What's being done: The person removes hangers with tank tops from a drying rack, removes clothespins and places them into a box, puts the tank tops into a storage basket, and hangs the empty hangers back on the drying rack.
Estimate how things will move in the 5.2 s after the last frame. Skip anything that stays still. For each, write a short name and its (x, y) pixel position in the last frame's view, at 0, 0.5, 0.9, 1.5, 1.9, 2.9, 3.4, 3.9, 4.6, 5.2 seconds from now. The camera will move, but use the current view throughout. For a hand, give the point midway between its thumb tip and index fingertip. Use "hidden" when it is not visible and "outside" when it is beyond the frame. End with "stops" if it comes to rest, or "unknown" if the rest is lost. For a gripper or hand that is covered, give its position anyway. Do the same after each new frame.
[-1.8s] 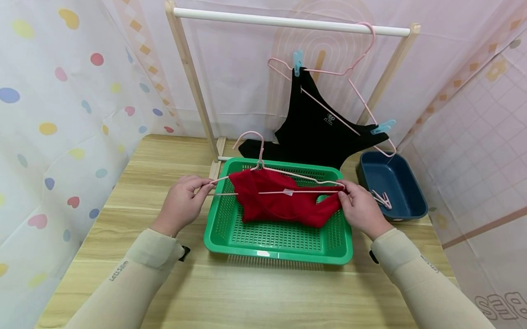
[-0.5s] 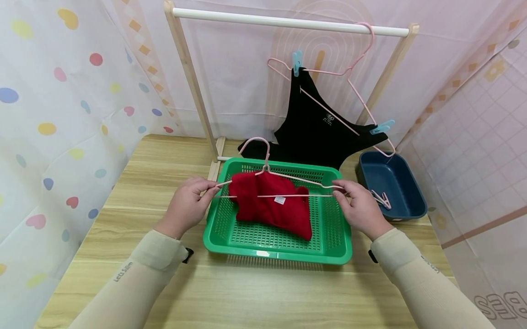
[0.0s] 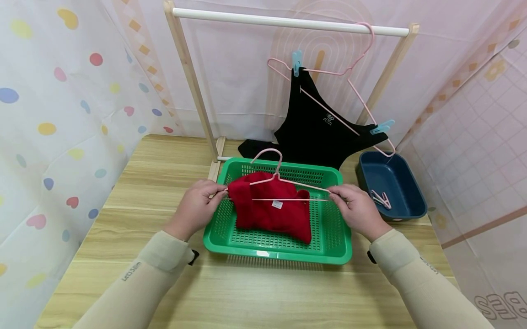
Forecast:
pink wire hanger: (277, 183) (279, 183) (280, 182) (281, 182) (284, 180) (291, 178) (295, 178) (299, 177) (302, 173) (303, 172)
left hand: (217, 191) (220, 188) (225, 188) (223, 188) (221, 187) (216, 185) (213, 183) (211, 182) stops
right hand: (315, 193) (317, 195) (318, 194) (319, 194) (322, 192) (328, 194) (333, 195) (337, 194) (340, 191) (342, 190)

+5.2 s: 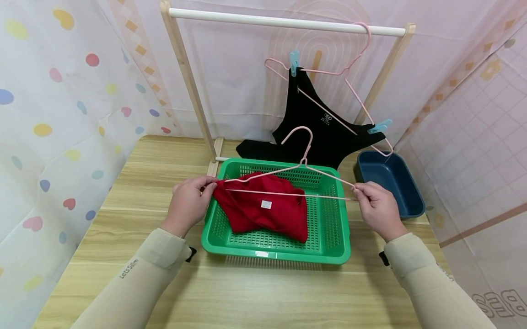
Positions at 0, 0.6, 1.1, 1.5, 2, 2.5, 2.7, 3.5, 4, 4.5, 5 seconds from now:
pink wire hanger: (301, 172) (303, 171) (307, 167) (309, 164) (309, 160) (310, 156) (310, 153) (310, 137) (306, 120) (297, 103) (282, 84)
left hand: (206, 183) (206, 184) (207, 186) (210, 186) (216, 188) (221, 196) (222, 198) stops
right hand: (340, 190) (342, 188) (343, 188) (344, 187) (343, 186) (344, 184) (344, 182) (343, 172) (339, 158) (333, 145) (320, 131)

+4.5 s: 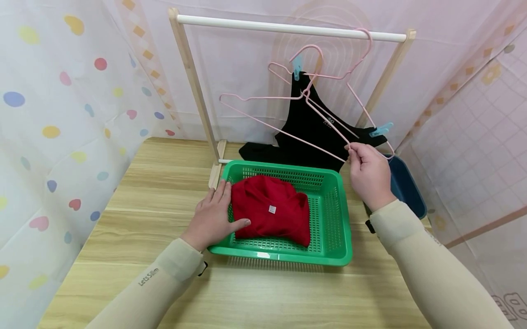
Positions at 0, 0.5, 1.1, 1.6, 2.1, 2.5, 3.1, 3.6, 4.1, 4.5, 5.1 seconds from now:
pink wire hanger: (300, 106) (284, 88) (259, 67) (240, 61) (226, 65) (216, 74) (212, 74) stops
right hand: (335, 148) (322, 134) (297, 117) (281, 111) (269, 110) (260, 115) (253, 117) (248, 122) (247, 126) (246, 128) (270, 140)

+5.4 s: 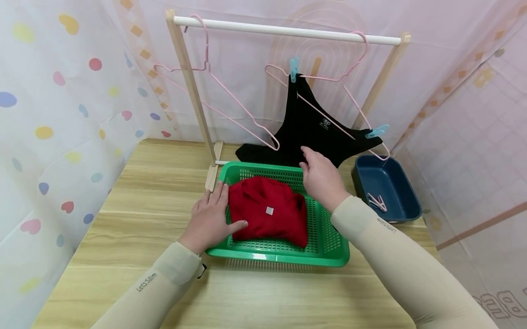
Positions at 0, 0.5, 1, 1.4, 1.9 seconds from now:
right hand: (288, 155) (309, 176) (313, 189) (314, 194) (315, 198)

